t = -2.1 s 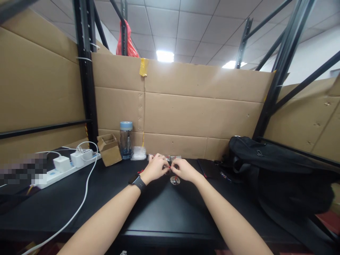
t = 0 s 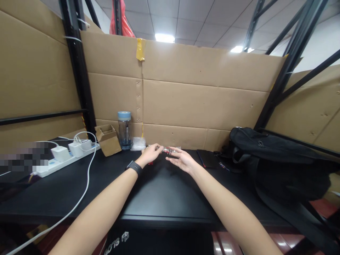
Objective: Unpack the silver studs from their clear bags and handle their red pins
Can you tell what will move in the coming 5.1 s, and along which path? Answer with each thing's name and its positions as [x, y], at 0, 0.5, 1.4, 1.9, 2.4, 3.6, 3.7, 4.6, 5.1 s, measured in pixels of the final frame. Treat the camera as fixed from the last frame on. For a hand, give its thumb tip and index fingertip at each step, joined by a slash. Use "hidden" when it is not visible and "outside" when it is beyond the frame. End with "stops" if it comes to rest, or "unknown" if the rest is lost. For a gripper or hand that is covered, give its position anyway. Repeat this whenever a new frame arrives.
silver stud with red pin: [171, 152] [171, 152] [177, 150] [180, 147] [187, 149] [177, 162] [176, 162] [171, 159] [170, 157]
silver stud: [169, 152] [170, 152] [175, 150] [179, 147] [186, 149] [176, 162] [175, 162] [170, 159] [168, 157]
small clear bag: hidden hidden [142, 144] [156, 144] hidden [171, 161] [171, 160] stops
right hand: [171, 155]/[170, 148] [172, 150]/[172, 147] [176, 147]/[176, 143] [180, 144]/[181, 140] [183, 155]/[181, 147] [174, 170]/[178, 167] [174, 170]/[177, 167] [171, 166]/[174, 162] [169, 164]/[173, 158]

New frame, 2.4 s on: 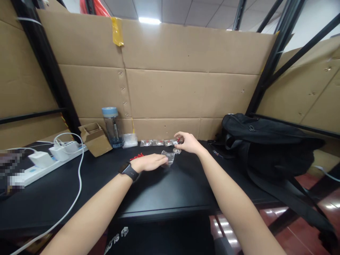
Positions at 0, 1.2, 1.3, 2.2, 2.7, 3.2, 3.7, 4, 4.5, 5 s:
silver stud with red pin: [180, 140] [171, 154] [170, 154] [165, 152] [164, 151] [163, 149] [158, 153] [164, 152] [166, 148] [164, 154]
silver stud: [178, 140] [170, 155] [168, 154] [164, 152] [162, 151] [162, 149] [156, 153] [163, 152] [164, 149] [162, 155]
small clear bag: hidden [165, 154] [165, 153] [162, 152] [163, 153] [162, 156] [156, 155] [163, 153] [165, 149] [163, 154]
right hand: [176, 147]/[174, 139] [169, 163]/[172, 159] [168, 163]/[171, 159] [165, 159]/[168, 154] [164, 157]/[167, 151] [164, 154]/[165, 150] [163, 156]/[162, 155] [168, 154]/[168, 154] [171, 152]/[171, 144] [169, 158]/[163, 155]

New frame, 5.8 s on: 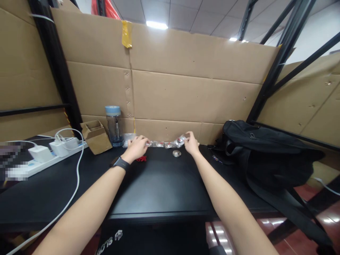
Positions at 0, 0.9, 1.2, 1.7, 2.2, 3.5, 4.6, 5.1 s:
small clear bag: [180, 141] hidden hidden hidden hidden [186, 145] stops
small clear bag: hidden [140, 139] [159, 152] stops
silver stud: [177, 153] [177, 153] [177, 153] [176, 152] [172, 146] [164, 144] stops
red pin: hidden hidden hidden [141, 153] [150, 146] [161, 143] [160, 144] [156, 139]
left hand: [150, 147]/[151, 146] [138, 142]/[139, 142] [158, 149]/[160, 147] [142, 155]/[141, 155] [150, 147]/[149, 147] [160, 143]/[161, 144] [161, 145]/[161, 145] [155, 141]/[156, 141]
right hand: [182, 142]/[182, 135] [177, 156]/[176, 150] [176, 157]/[175, 151] [178, 155]/[175, 148] [172, 150]/[168, 144] [164, 150]/[165, 138] stops

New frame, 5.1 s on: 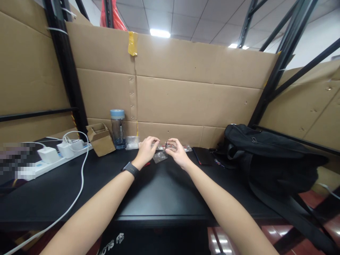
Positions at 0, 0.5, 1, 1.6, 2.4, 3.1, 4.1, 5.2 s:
silver stud: [167, 146] [170, 146] [171, 146] [172, 147] [166, 147] [165, 148] [166, 149] [169, 169]
red pin: hidden hidden [147, 171] [151, 174] [159, 147] [163, 147] [165, 149] [171, 166]
left hand: [158, 144]/[159, 144] [149, 165]/[152, 166] [149, 171]/[150, 169] [148, 176]/[153, 173] [163, 149]/[163, 148] [161, 147]/[163, 148] [165, 151]/[165, 152] [147, 151]/[147, 152]
right hand: [166, 151]/[169, 142] [167, 151]/[171, 143] [167, 152]/[170, 144] [167, 152]/[170, 143] [164, 155]/[167, 144] [165, 153]/[168, 144] [167, 152]/[165, 153] [173, 165]/[173, 166]

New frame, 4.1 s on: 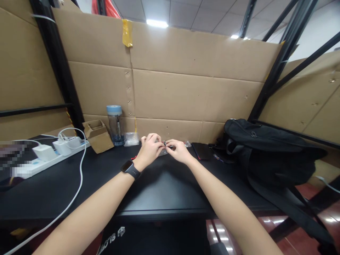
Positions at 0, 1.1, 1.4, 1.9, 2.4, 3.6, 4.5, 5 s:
silver stud: [166, 145] [168, 165] stops
silver stud: hidden hidden [177, 152] [178, 151] [178, 151] [164, 143] [165, 144] [164, 154]
red pin: [164, 145] [171, 162] stops
red pin: hidden hidden hidden [144, 154] [147, 145] [161, 142] [162, 144] [166, 151]
left hand: [164, 147]/[164, 148] [146, 147]/[146, 148] [146, 154]/[146, 153] [144, 153]/[145, 155] [147, 145]/[147, 146] [162, 142]/[162, 143] [164, 145]/[164, 145] [148, 147]/[147, 148]
right hand: [166, 148]/[164, 149] [172, 161]/[172, 161] [177, 155]/[172, 152] [177, 155]/[175, 149] [179, 154]/[176, 149] [163, 148]/[165, 139] [166, 144]/[166, 146] [168, 150]/[167, 152]

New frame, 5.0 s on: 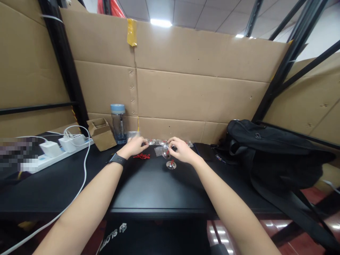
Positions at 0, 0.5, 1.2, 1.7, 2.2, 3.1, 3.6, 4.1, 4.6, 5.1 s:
silver stud: [171, 165] [171, 165] [174, 164] [171, 142] [168, 143] [167, 144] [167, 145] [167, 146] [175, 143] [181, 147]
silver stud: [166, 153] [159, 169] [161, 169] [158, 142] [163, 142] [165, 144] [165, 145] [165, 146] [174, 143] [179, 149]
red pin: [173, 162] [173, 161] [172, 149] [172, 141] [169, 143] hidden hidden hidden hidden hidden
red pin: [168, 151] [159, 167] [161, 166] [161, 154] [161, 143] hidden hidden [163, 145] [170, 143] hidden
left hand: [150, 146]/[149, 147] [157, 158]/[161, 158] [161, 164]/[160, 166] [159, 142]/[158, 143] [161, 142]/[161, 143] [163, 143]/[162, 144] [163, 144]/[162, 145] [163, 145]/[163, 144] [160, 160]/[164, 153] [167, 168]/[169, 160]
right hand: [170, 150]/[169, 152] [170, 164]/[168, 162] [177, 161]/[176, 163] [174, 141]/[173, 143] [171, 142]/[170, 144] [169, 143]/[169, 144] [167, 143]/[169, 146] [167, 145]/[166, 140] [170, 145]/[171, 138] [181, 154]/[177, 147]

